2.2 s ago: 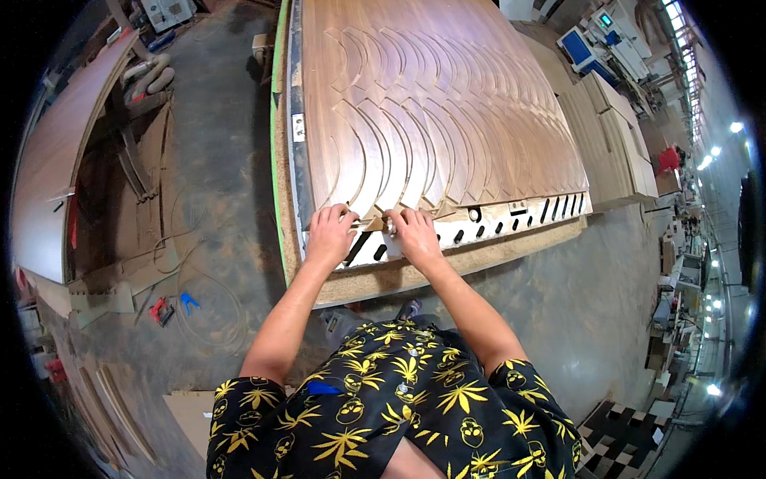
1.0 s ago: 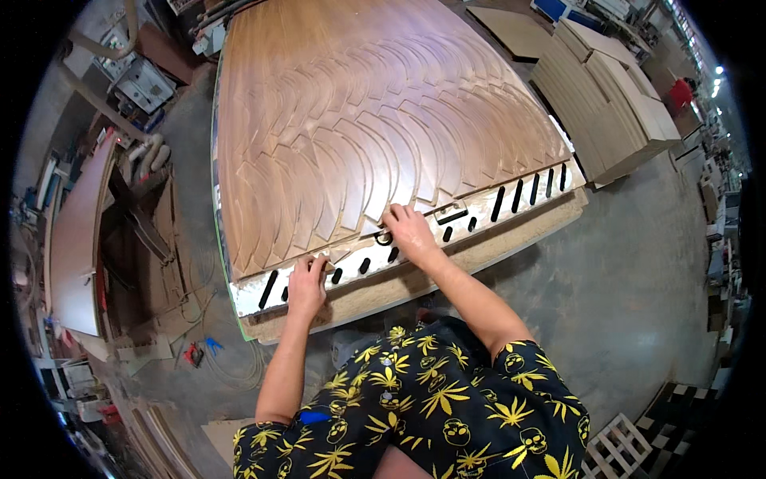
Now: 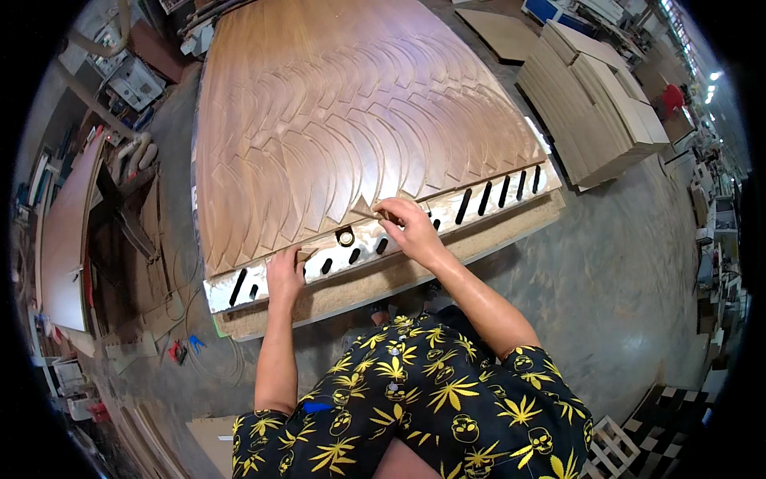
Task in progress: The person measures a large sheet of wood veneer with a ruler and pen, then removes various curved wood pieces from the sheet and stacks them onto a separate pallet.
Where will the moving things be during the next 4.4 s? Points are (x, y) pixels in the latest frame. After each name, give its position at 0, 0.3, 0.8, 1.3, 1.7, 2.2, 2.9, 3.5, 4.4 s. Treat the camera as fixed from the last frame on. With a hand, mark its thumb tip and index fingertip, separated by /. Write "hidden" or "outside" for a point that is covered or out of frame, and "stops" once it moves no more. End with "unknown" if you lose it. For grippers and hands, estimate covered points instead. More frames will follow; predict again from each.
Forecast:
small wood offcut bundle: (304, 254) (341, 237) (417, 219) (412, 241) (415, 255) (399, 252) (397, 224) (415, 210) (411, 204)
short notched wood strip: (373, 213) (415, 189) (434, 202) (428, 213) (432, 229) (410, 230) (409, 205) (434, 203) (431, 197)
long sawtooth wood strip: (485, 178) (485, 178) (485, 178) (485, 178) (485, 178) (485, 178) (481, 177) (469, 184) (488, 194)
left hand: (303, 262)/(297, 243) (343, 238)/(337, 222) (427, 222)/(415, 208) (427, 245)/(412, 230) (426, 263)/(416, 248) (414, 259)/(401, 245) (406, 232)/(392, 217) (421, 220)/(417, 205) (412, 215)/(412, 196)
right hand: (386, 223)/(380, 208) (417, 193)/(417, 177) (440, 189)/(432, 185) (431, 200)/(420, 201) (438, 196)/(422, 199) (442, 195)/(438, 182) (460, 193)/(455, 187) (464, 205)/(461, 200) (517, 199)/(516, 190)

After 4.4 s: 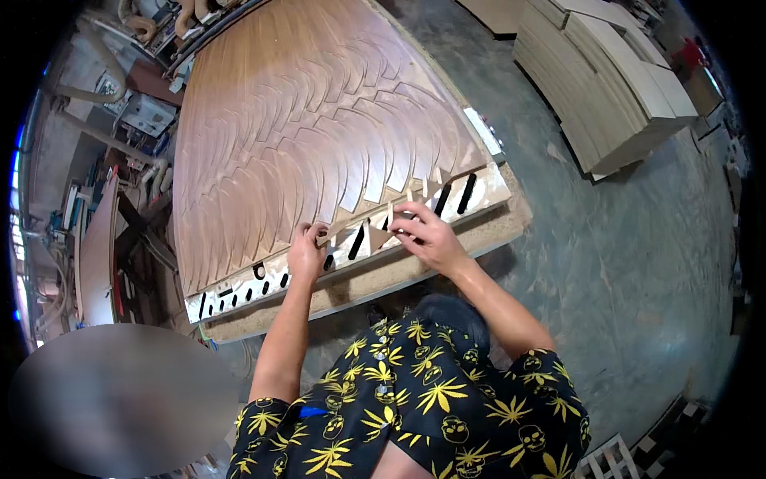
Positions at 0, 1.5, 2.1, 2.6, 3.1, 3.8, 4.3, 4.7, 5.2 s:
small wood offcut bundle: (322, 236) (441, 460) (552, 393) (544, 376) (618, 429) (637, 453) (645, 464) hidden hidden
long sawtooth wood strip: (405, 218) hidden outside outside outside hidden hidden hidden hidden
left hand: (324, 246)/(322, 228) (447, 457)/(444, 461) (544, 396)/(552, 386) (537, 383)/(541, 372) (613, 433)/(615, 425) (615, 427)/(615, 421) (646, 465)/(648, 461) unknown
right hand: (403, 235)/(397, 225) (243, 442)/(228, 426) outside outside outside unknown

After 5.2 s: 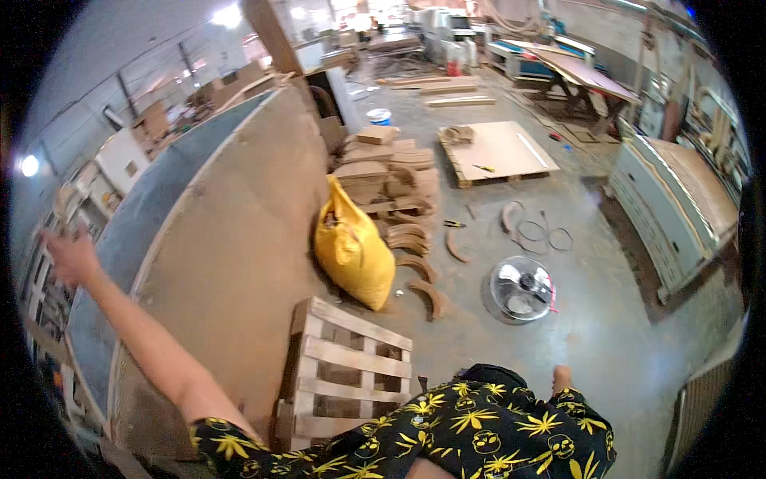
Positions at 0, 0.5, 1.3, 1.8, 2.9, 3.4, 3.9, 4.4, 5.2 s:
left hand: (70, 232)/(48, 240) (417, 332)/(418, 322) (548, 264)/(544, 263) (588, 271)/(585, 268) (602, 201)/(598, 200) (580, 206)/(575, 208) (600, 173)/(596, 173) (657, 163)/(657, 162) (658, 169)/(658, 166)
right hand: (544, 366)/(545, 364) (537, 413)/(533, 415) (565, 412)/(563, 413) (581, 394)/(578, 394) (661, 250)/(662, 252) (658, 185)/(658, 187) (659, 169)/(660, 170) (664, 179)/(666, 183) (666, 188)/(668, 191)

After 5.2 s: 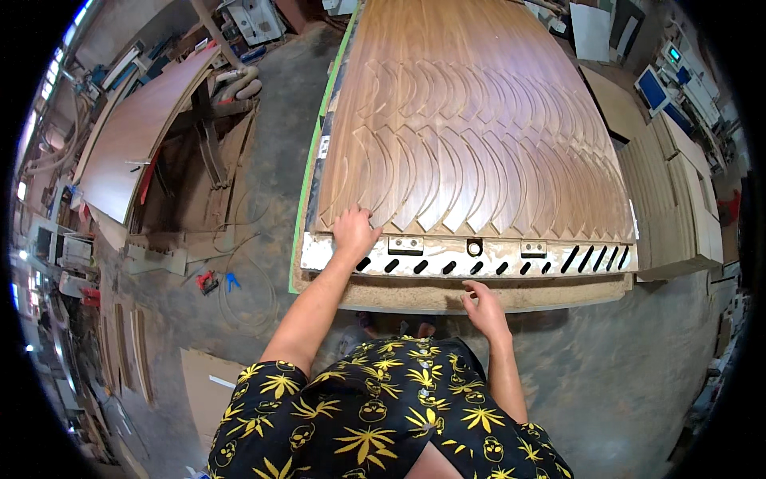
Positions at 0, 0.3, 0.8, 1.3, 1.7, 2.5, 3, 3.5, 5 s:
curved wood piece: (402, 177) (402, 172) (402, 175) (400, 176) (374, 182) (315, 207) stops
curved wood piece: (378, 174) (378, 174) (378, 174) (378, 174) (378, 174) (378, 174) (380, 177) (378, 175) (335, 195)
left hand: (378, 229)/(370, 215) (383, 222)/(371, 208) (387, 215)/(383, 217) (370, 226)/(364, 218) (359, 235)/(353, 229) (330, 235)/(319, 222) (373, 223)/(360, 206) (380, 216)/(371, 202) (315, 248)/(312, 228)

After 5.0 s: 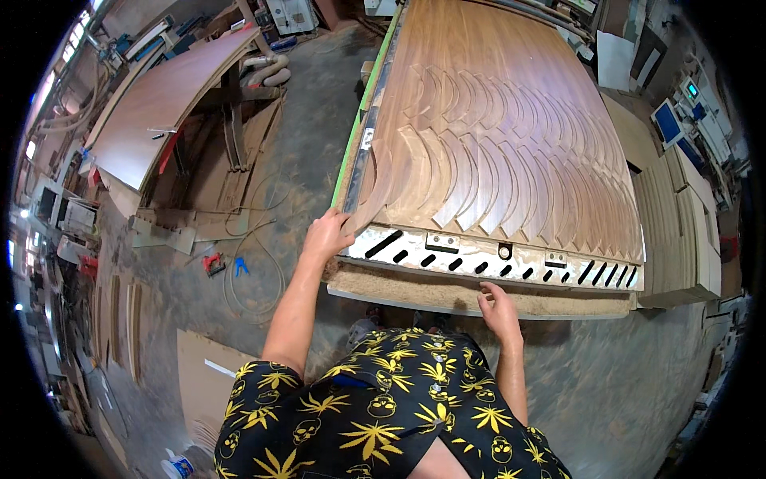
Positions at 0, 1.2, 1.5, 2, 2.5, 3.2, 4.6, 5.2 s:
curved wood piece: (462, 180) (462, 180) (462, 180) (462, 182) (453, 182) (462, 180) (455, 180) (374, 181)
left hand: (351, 236)/(349, 216) (345, 244)/(337, 222) (387, 232)/(376, 210) (438, 226)/(427, 217) (424, 222)/(414, 212) (445, 216)/(437, 210) (441, 225)/(437, 215) (350, 230)/(344, 208)
right hand: (481, 298)/(484, 284) (487, 304)/(491, 291) (490, 306)/(494, 294) (511, 318)/(516, 306) (507, 312)/(512, 301) (502, 313)/(507, 301) (496, 306)/(499, 295) (489, 303)/(492, 291)

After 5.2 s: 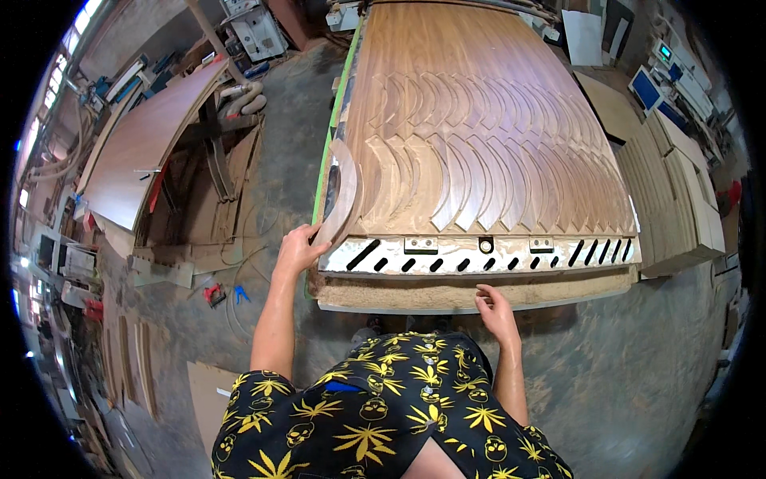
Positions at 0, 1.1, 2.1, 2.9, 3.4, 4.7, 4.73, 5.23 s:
curved wood piece: (455, 183) (455, 183) (456, 181) (447, 182) (447, 178) (350, 195) stops
left hand: (328, 245)/(321, 226) (343, 235)/(333, 218) (441, 227)/(428, 215) (433, 220)/(422, 210) (431, 225)/(425, 216) (330, 248)/(322, 232) stops
right hand: (478, 299)/(480, 286) (481, 301)/(483, 289) (512, 317)/(517, 308) (510, 319)/(514, 309) (498, 311)/(502, 300) (476, 297)/(478, 285) stops

